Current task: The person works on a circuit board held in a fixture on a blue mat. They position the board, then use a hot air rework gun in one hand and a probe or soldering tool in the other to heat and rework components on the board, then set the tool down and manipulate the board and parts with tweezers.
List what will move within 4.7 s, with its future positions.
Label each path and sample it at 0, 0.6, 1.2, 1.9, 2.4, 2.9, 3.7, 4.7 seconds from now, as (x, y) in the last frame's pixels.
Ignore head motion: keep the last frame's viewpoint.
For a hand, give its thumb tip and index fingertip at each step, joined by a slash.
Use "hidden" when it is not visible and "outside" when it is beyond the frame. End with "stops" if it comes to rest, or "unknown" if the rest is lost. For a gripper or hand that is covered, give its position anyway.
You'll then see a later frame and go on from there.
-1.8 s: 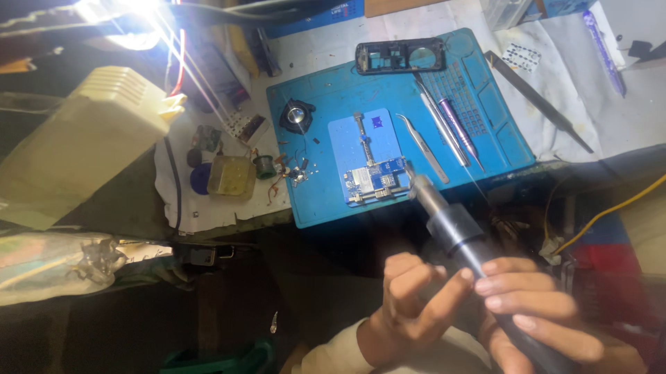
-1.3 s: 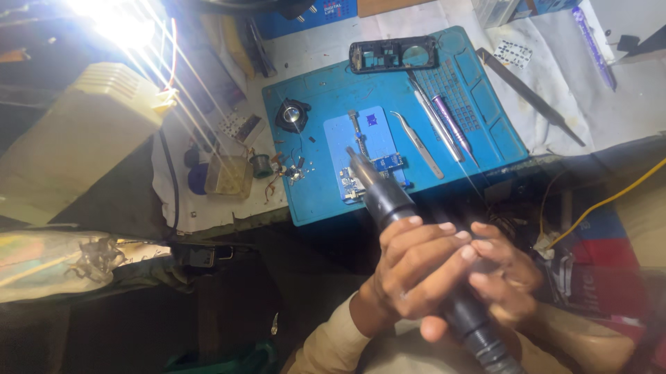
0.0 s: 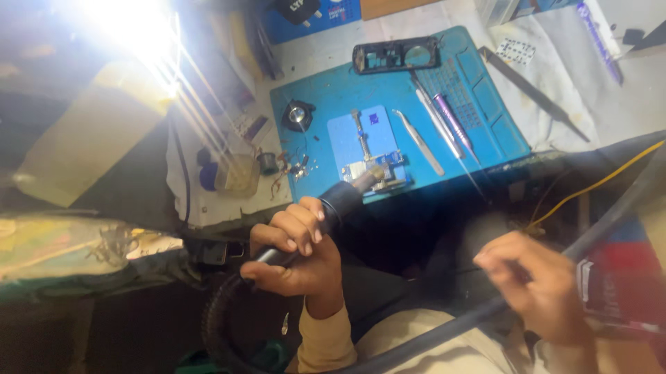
black hot air rework gun: (310, 222) (312, 215) (307, 206) (321, 211) (323, 209) (320, 209) (322, 209) (322, 214)
silver precision knife probe: (441, 125) (436, 116) (493, 106) (532, 159) (529, 185) (521, 195) (462, 175) (460, 176)
left hand: (242, 273)/(290, 247) (246, 253)/(289, 232) (281, 226)/(294, 214) (282, 223)/(297, 223) (285, 220)/(298, 221) (279, 225)/(295, 224) (287, 229)/(298, 225) (284, 234)/(298, 231)
right hand: (485, 260)/(488, 257) (447, 154)/(452, 142) (492, 144)/(494, 136) (541, 212)/(524, 185) (546, 209)/(538, 197) (515, 202)/(511, 192) (468, 185)/(459, 171) (464, 186)/(456, 173)

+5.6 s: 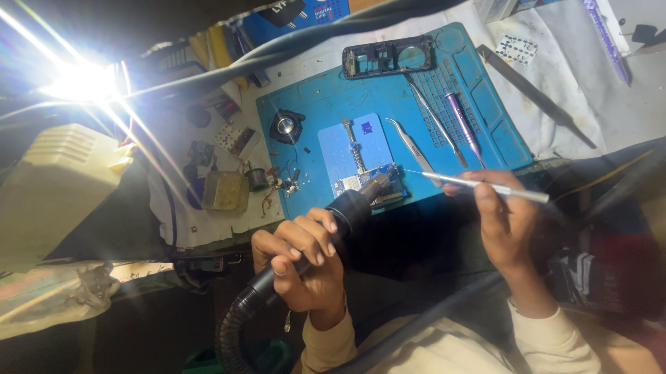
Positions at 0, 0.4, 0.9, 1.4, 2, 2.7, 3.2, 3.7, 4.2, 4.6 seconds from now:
silver precision knife probe: (479, 185) (469, 175) (471, 177) (470, 177) (468, 180) (474, 179) (469, 181) (459, 202) (435, 229) (430, 235)
right hand: (477, 186)/(467, 176) (467, 176)/(453, 170) (469, 179)/(459, 171) (469, 179)/(458, 171) (466, 180)/(456, 173) (473, 179)/(465, 171) (468, 184)/(458, 174) (452, 201)/(447, 189) (424, 226)/(427, 211) (415, 228)/(416, 213)

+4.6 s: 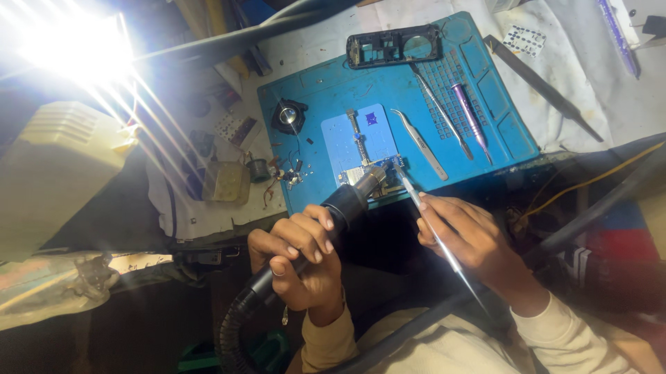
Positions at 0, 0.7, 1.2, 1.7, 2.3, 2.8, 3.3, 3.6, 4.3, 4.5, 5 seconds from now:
silver precision knife probe: (434, 228) (439, 220) (427, 229) (427, 230) (491, 195) (473, 148) (470, 126) (481, 131) stops
left hand: (272, 266)/(287, 253) (277, 267)/(291, 254) (276, 272)/(290, 259) (277, 272)/(290, 259) (271, 273)/(287, 258) (289, 279)/(297, 262) (291, 273)/(298, 257) stops
right hand: (419, 221)/(420, 205) (430, 220)/(434, 202) (418, 218)/(419, 206) (414, 220)/(416, 206) (463, 186)/(467, 166) (453, 160)/(464, 133) (447, 155)/(463, 119) (541, 125)/(547, 107) outside outside outside

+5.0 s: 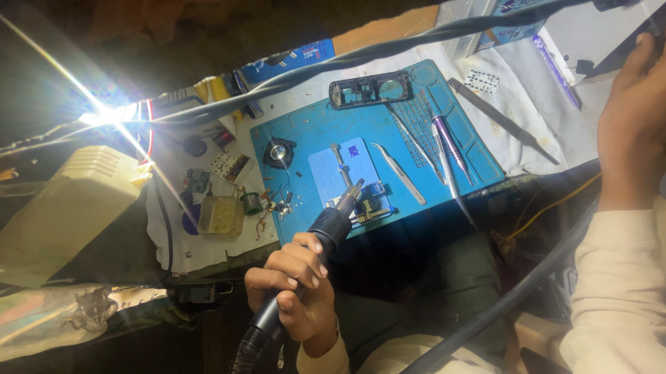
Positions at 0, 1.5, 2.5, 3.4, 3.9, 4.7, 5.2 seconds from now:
left hand: (280, 298)/(286, 283) (285, 292)/(295, 279) (289, 287)/(296, 276) (284, 286)/(293, 276) (285, 290)/(294, 278) (294, 282)/(300, 273) (293, 286)/(298, 277)
right hand: (647, 52)/(647, 41) (642, 48)/(641, 42) (640, 50)/(641, 45) (500, 156)/(503, 144) (418, 197)/(425, 183) (436, 188)/(442, 174) (449, 175)/(458, 163)

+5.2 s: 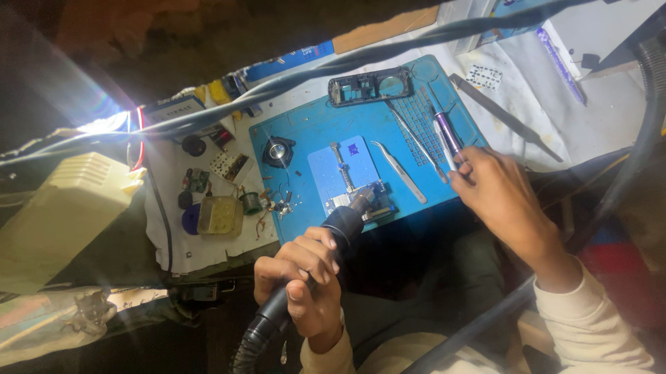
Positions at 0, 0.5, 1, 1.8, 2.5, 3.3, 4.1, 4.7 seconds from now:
silver precision knife probe: (447, 156) (471, 164) (556, 230) (466, 215) (440, 210) (441, 221) (435, 218) (441, 219)
right hand: (451, 173)/(459, 160) (508, 172)/(503, 159) (610, 209)/(575, 214) (460, 216)/(459, 206) (434, 212)/(432, 201) (432, 224)/(431, 209) (427, 223)/(425, 208) (432, 223)/(431, 209)

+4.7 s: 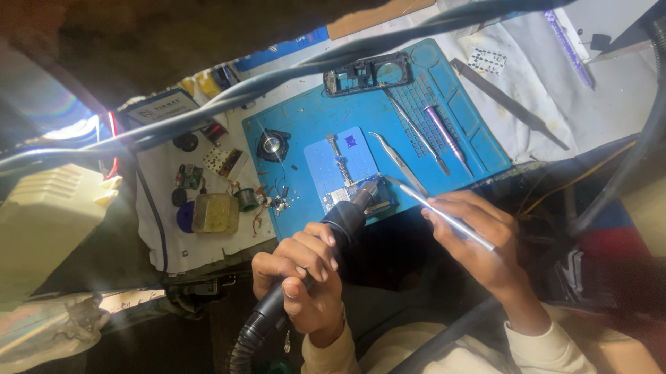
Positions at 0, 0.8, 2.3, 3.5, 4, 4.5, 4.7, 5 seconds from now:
silver precision knife probe: (442, 214) (438, 215) (432, 218) stops
right hand: (433, 215)/(431, 201) (429, 219)/(429, 204) (423, 223)/(424, 204) stops

